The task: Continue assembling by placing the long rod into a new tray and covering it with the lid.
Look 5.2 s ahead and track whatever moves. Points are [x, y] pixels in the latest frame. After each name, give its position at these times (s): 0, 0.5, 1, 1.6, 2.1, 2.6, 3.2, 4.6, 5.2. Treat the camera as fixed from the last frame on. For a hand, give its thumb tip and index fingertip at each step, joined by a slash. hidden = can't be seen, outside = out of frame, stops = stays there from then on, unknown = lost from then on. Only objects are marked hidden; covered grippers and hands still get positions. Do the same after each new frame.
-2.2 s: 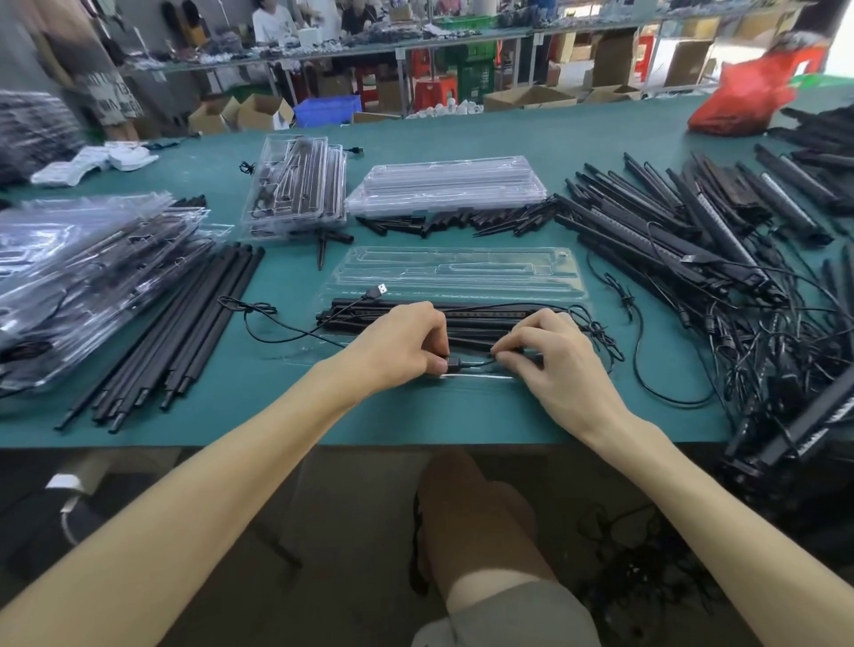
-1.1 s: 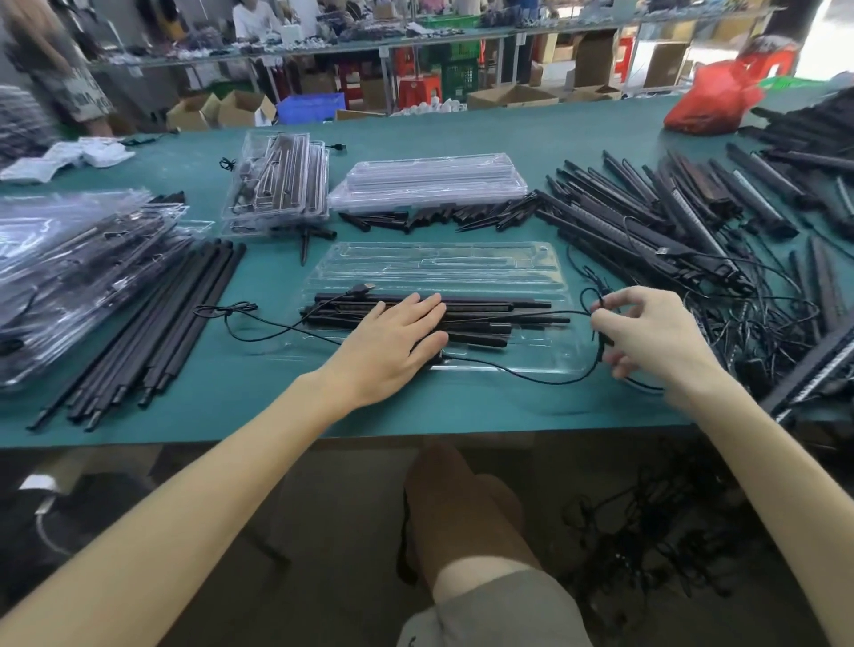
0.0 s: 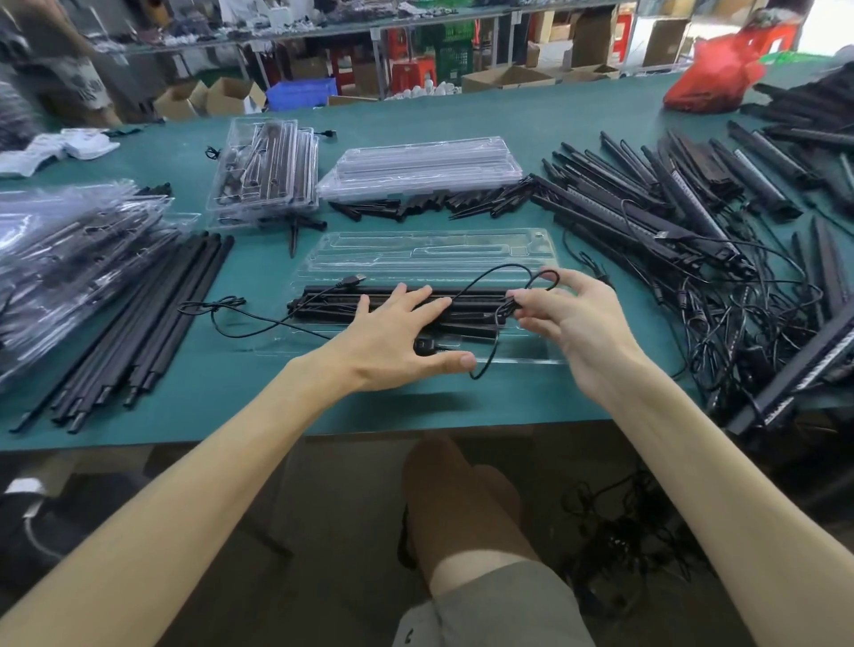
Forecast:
black USB cable with inline controller: [427, 345] [428, 347] [440, 343] [449, 342] [413, 347] [420, 348] [419, 347] [478, 344] [483, 346]
left hand: [472, 361]/[450, 297] [476, 376]/[451, 299] [469, 315]/[449, 320] [485, 321]/[447, 314] [453, 280]/[450, 313] [467, 293]/[448, 313] [461, 273]/[450, 324] [480, 287]/[439, 312] [496, 308]/[445, 318]
right hand: [517, 297]/[537, 273] [525, 291]/[521, 283] [516, 326]/[522, 317] [510, 335]/[507, 328] [509, 332]/[504, 337] [514, 327]/[510, 330] [513, 331]/[505, 328] [509, 336]/[523, 348] [502, 336]/[509, 331]

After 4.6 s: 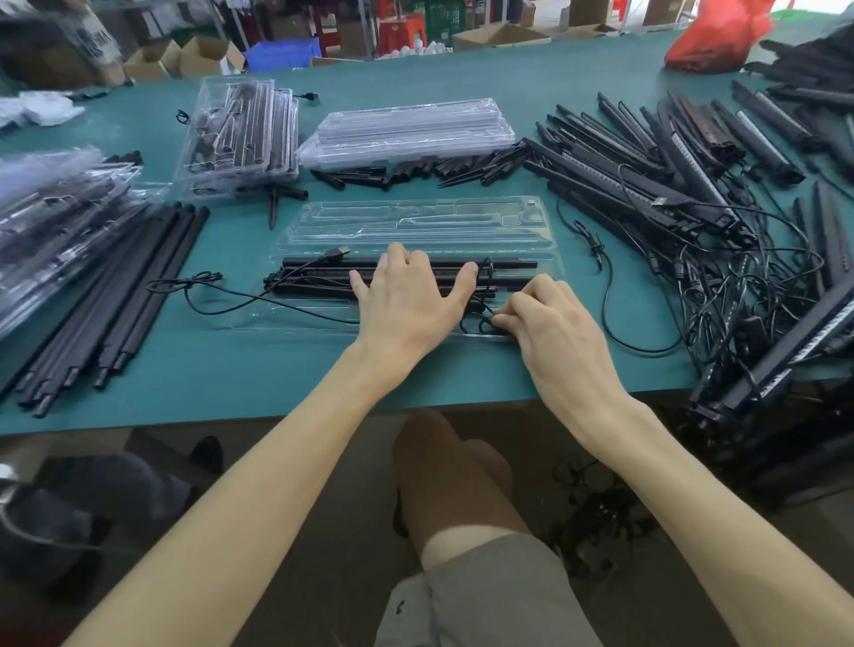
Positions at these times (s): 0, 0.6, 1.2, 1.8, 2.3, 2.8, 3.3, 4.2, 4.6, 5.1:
black USB cable with inline controller: [467, 320] [472, 321] [474, 322] [479, 319] [479, 322] [486, 321] [487, 321] [500, 306] [375, 320] [449, 311]
left hand: [469, 260]/[427, 286] [486, 281]/[433, 293] [485, 290]/[436, 296] [476, 302]/[468, 291] [485, 296]/[469, 301] [488, 312]/[463, 300] [480, 310]/[461, 297] [495, 294]/[472, 288] [487, 290]/[468, 289] [433, 286]/[453, 269]
right hand: [500, 311]/[514, 323] [492, 311]/[500, 306] [508, 308]/[513, 314] [510, 306]/[511, 313] [506, 314]/[513, 318] [499, 308]/[500, 323] [504, 320]/[498, 319] [533, 294]/[507, 294] [472, 335]/[492, 269] [467, 333]/[493, 272]

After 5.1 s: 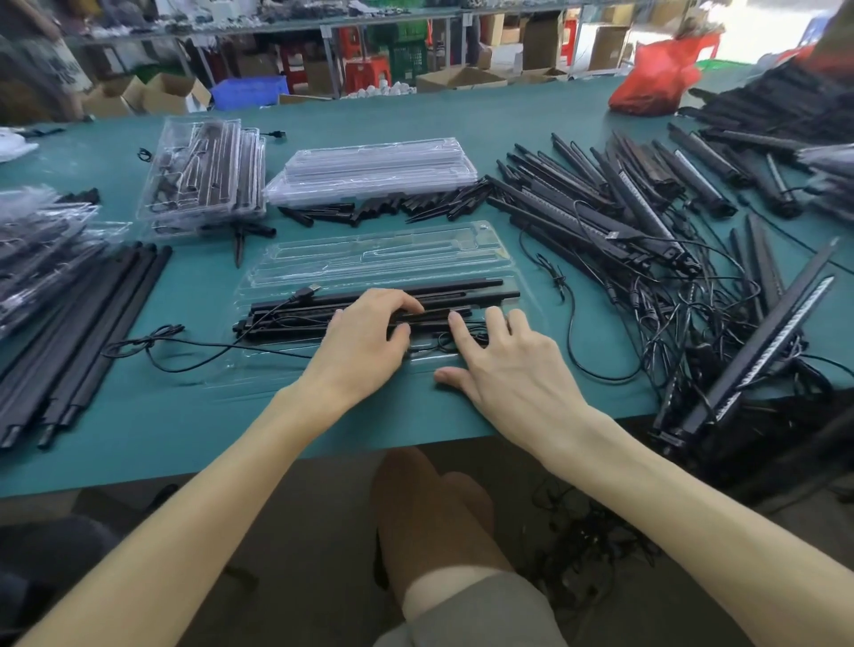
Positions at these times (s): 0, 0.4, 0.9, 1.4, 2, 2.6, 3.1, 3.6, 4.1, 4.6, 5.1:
clear plastic clamshell tray with black rods: [378, 296] [378, 296] [378, 296] [378, 296] [378, 296] [378, 296] [380, 299] [383, 295] [391, 292] [396, 320] [383, 320]
black USB cable with inline controller: [420, 347] [380, 352] [348, 360] [328, 368] [341, 364] [400, 328] stops
left hand: [404, 323]/[422, 305] [298, 311]/[305, 292] [206, 307]/[206, 302] [138, 314]/[156, 314] [186, 347]/[187, 354] [307, 254]/[307, 250] [393, 235]/[372, 242] [384, 212]/[368, 191] [380, 175]/[360, 199] [419, 305]/[427, 271] [421, 322]/[421, 280]
right hand: [439, 368]/[462, 307] [440, 366]/[462, 304] [443, 370]/[464, 311] [447, 376]/[468, 323] [446, 374]/[466, 319] [450, 373]/[470, 322] [451, 355]/[464, 311] [452, 358]/[465, 312] [451, 355]/[467, 311] [452, 363]/[470, 322] [464, 374]/[485, 331]

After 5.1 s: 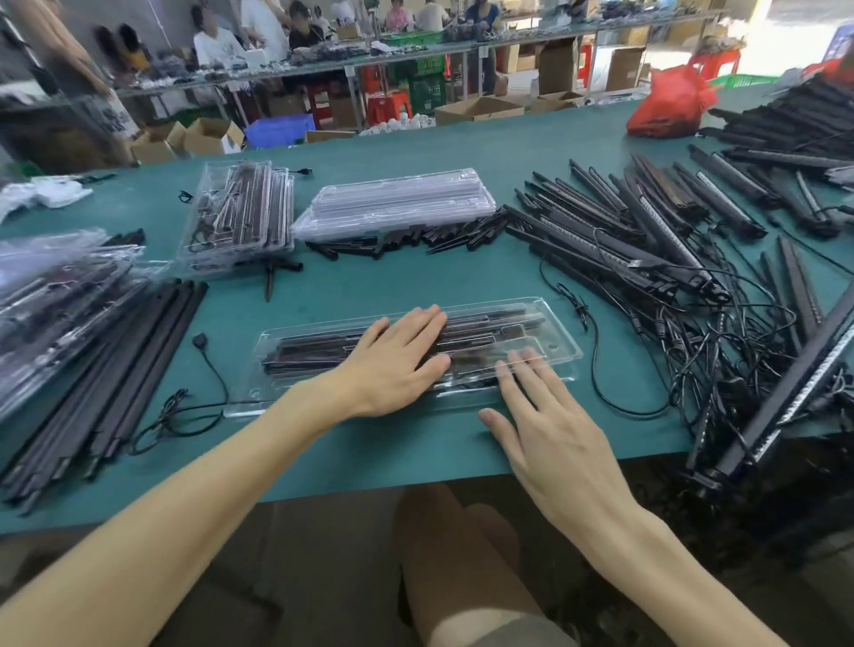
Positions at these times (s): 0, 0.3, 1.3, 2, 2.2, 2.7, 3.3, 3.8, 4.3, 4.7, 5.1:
left hand: [444, 354]/[443, 312] [442, 356]/[444, 313] [460, 356]/[446, 314] [467, 393]/[471, 329] [467, 396]/[471, 328] [464, 386]/[468, 324] [453, 379]/[454, 324] stops
right hand: [487, 408]/[508, 363] [518, 414]/[515, 373] [520, 425]/[523, 383] [549, 419]/[545, 399] [557, 384]/[568, 360] [546, 338]/[568, 373] [547, 363]/[547, 381] stops

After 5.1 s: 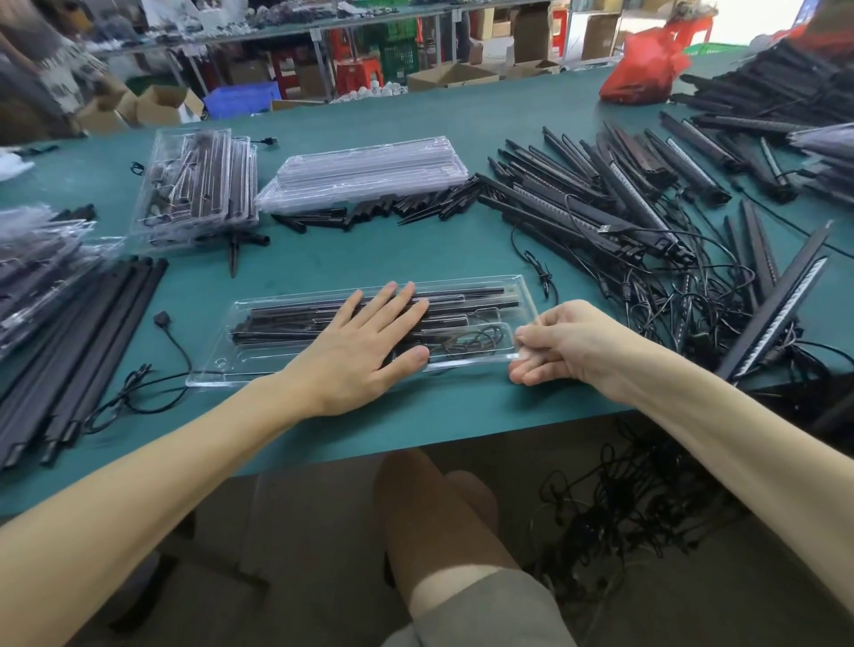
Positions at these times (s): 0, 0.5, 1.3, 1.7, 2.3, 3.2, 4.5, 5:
clear plastic clamshell tray with black rods: [374, 330] [375, 328] [371, 323] [366, 324] [393, 310] [393, 329] [374, 317] [374, 317]
black USB cable with inline controller: [434, 348] [434, 348] [434, 348] [365, 347] [373, 318] [370, 329] [359, 299] [362, 291]
left hand: [423, 349]/[425, 295] [425, 345]/[426, 293] [423, 348]/[420, 288] [333, 351]/[346, 334] [348, 319]/[350, 318] [353, 329]/[352, 333] [363, 312]/[355, 298] [358, 315]/[354, 301]
right hand: [516, 335]/[516, 352] [517, 335]/[519, 346] [515, 328]/[514, 343] [520, 326]/[517, 335] [476, 297]/[491, 279] [418, 333]/[421, 328] [394, 311]/[407, 298] [398, 308]/[414, 292]

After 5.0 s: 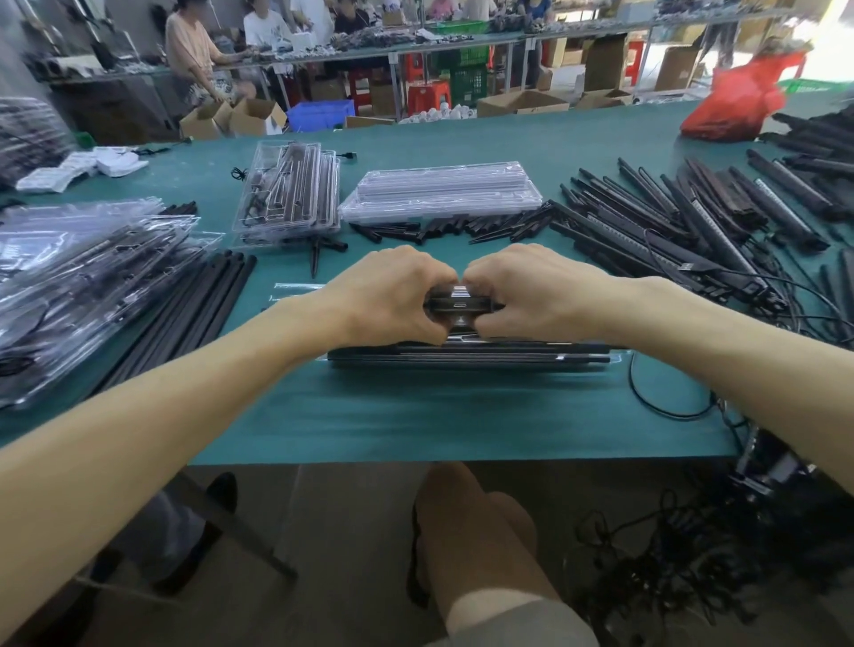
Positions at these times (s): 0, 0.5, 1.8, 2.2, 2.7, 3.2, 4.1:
clear plastic clamshell tray with black rods: [458, 330] [460, 329] [433, 364] [409, 337] [388, 237] [312, 94] [274, 175]
black USB cable with inline controller: [460, 304] [459, 303] [386, 371] [348, 337] [359, 243] [275, 99] [251, 175]
left hand: [441, 326]/[439, 312] [445, 318]/[440, 297] [321, 305]/[331, 276] [300, 303]/[279, 241] [340, 327]/[353, 311] [370, 303]/[372, 281] [366, 304]/[363, 286]
right hand: [481, 323]/[501, 310] [483, 320]/[497, 305] [524, 346]/[532, 384] [514, 349]/[502, 368] [497, 279]/[472, 300] [401, 155]/[384, 162] [275, 215]/[293, 198]

